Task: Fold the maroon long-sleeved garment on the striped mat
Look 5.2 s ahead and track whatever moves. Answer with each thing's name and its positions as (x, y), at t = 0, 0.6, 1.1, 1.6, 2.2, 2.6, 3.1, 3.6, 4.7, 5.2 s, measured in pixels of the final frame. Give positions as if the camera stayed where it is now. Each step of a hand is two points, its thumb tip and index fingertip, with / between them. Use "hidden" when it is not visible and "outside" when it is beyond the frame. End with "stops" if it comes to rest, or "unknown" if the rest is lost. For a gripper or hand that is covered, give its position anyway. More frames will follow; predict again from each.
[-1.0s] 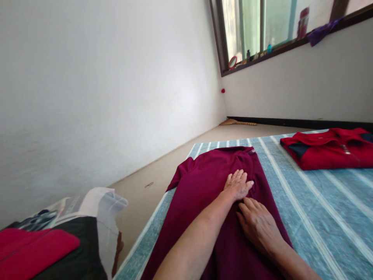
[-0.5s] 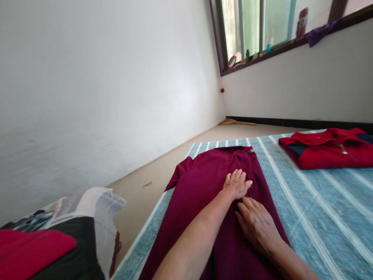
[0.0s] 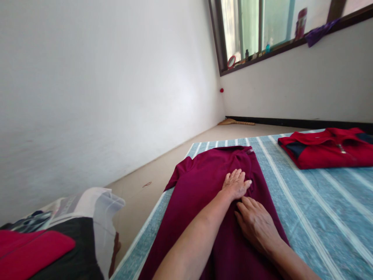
maroon long-sleeved garment: (216, 204) (216, 204) (216, 204) (216, 204) (216, 204) (216, 204) (216, 204) (214, 228) (212, 207) (213, 208)

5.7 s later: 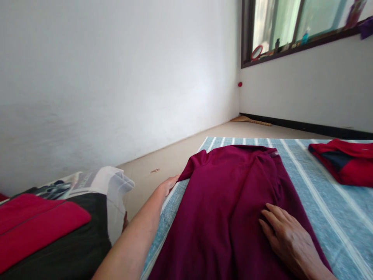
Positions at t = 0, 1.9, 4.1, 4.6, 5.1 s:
maroon long-sleeved garment: (232, 208) (240, 206) (263, 233) (265, 231) (263, 239)
left hand: (184, 175)/(181, 180) (197, 139)/(192, 126) outside outside outside
right hand: (264, 222)/(260, 214) (262, 218)/(258, 213) (278, 129)/(277, 131) unknown

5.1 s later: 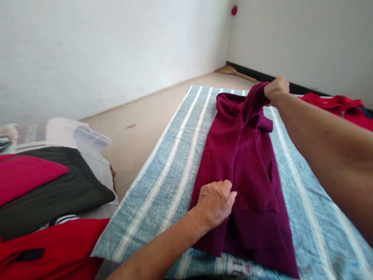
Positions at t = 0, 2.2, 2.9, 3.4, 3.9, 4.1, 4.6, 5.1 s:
maroon long-sleeved garment: (240, 163) (243, 149) (235, 154) (235, 156) (230, 153) (228, 152) (237, 155) (237, 155)
left hand: (234, 194)/(229, 194) (220, 190)/(223, 173) (221, 191)/(225, 173) (221, 188)/(223, 171) (218, 183)/(222, 168) (218, 183)/(220, 168) (218, 183)/(223, 168) (211, 167)/(212, 156)

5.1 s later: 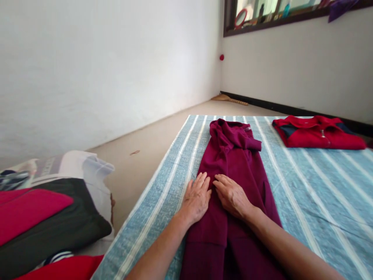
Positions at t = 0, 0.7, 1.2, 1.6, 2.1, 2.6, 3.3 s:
left hand: (209, 191)/(210, 179) (218, 211)/(215, 192) (222, 222)/(222, 202) (225, 221)/(223, 204) (225, 228)/(228, 219) outside/(232, 251) outside/(231, 262)
right hand: (219, 188)/(212, 184) (217, 190)/(215, 187) (218, 188)/(215, 186) (226, 210)/(223, 209) outside/(241, 269) outside/(242, 267) outside/(246, 277)

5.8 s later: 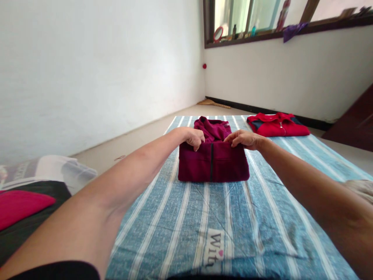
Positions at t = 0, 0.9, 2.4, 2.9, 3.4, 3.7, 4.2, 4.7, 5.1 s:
maroon long-sleeved garment: (213, 154) (212, 175) (214, 153) (217, 154) (215, 152) (214, 153) stops
left hand: (195, 151)/(200, 152) (198, 196)/(196, 197) (206, 161)/(205, 154) (204, 160)/(207, 156) unknown
right hand: (233, 147)/(224, 143) (224, 214)/(218, 221) (212, 129)/(213, 132) (202, 132)/(205, 131) (194, 118)/(195, 121) (188, 117)/(190, 119) (187, 123)/(192, 123) (195, 123)/(193, 120) (191, 121)/(192, 122)

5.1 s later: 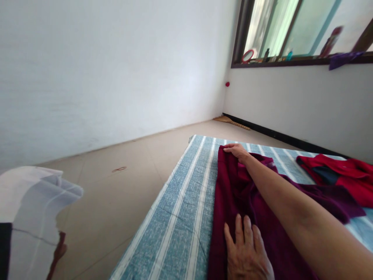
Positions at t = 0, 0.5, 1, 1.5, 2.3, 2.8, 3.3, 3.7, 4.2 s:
maroon long-sleeved garment: (254, 210) (255, 208) (253, 206) (266, 211) (276, 219) (260, 217) (262, 227) (267, 237) (268, 239)
left hand: (258, 240)/(256, 227) (258, 237)/(254, 223) (247, 236)/(252, 221) (248, 238)/(251, 219) (245, 234)/(246, 217) (227, 190)/(227, 180) (221, 185)/(221, 178) (220, 188)/(218, 182) (217, 187)/(216, 179)
right hand: (223, 148)/(223, 148) (238, 152)/(239, 151) (292, 182)/(298, 183) (361, 183)/(372, 191) outside/(367, 268) (331, 236)/(321, 233) (257, 170)/(259, 173) (252, 212)/(265, 228) (249, 208)/(257, 212)

